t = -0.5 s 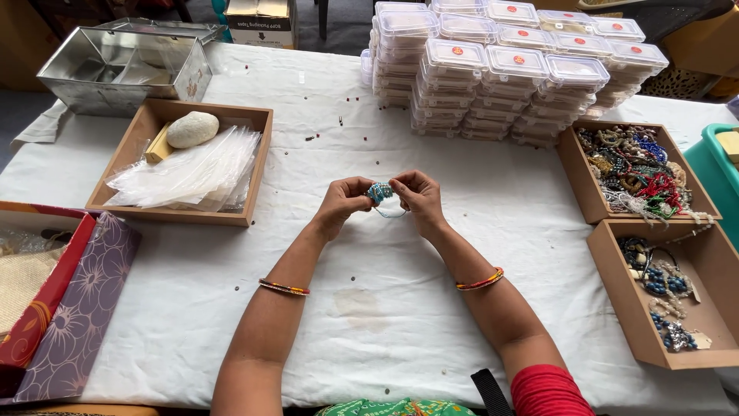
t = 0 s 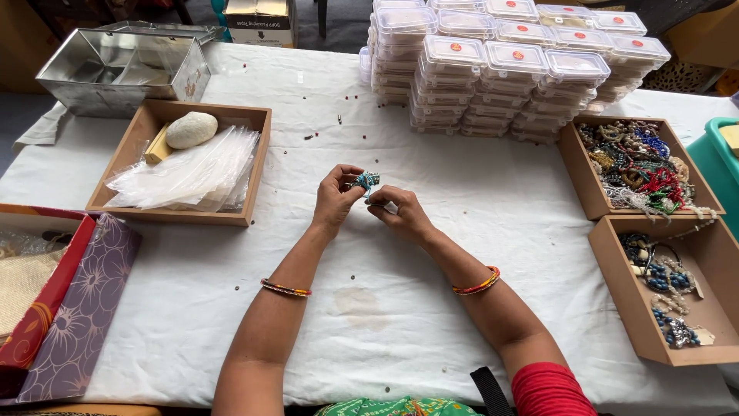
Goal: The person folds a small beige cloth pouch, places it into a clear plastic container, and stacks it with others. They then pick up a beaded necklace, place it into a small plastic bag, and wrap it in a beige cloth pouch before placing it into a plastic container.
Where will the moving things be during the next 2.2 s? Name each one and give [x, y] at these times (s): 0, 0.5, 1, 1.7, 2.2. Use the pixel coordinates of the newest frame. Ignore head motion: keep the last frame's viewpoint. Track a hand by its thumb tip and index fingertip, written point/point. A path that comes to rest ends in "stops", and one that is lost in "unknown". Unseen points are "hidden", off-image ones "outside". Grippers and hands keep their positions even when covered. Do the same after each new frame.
blue beaded necklace: [367, 183] [377, 198] [366, 173] [371, 190] [372, 188]
left hand: [362, 188]/[361, 174] [369, 203]/[375, 192] [367, 183]/[363, 163] [369, 195]/[373, 181] [368, 190]/[373, 180]
right hand: [369, 208]/[370, 204] [388, 184]/[387, 187] [372, 200]/[371, 196] [381, 189]/[382, 188] [387, 183]/[381, 179]

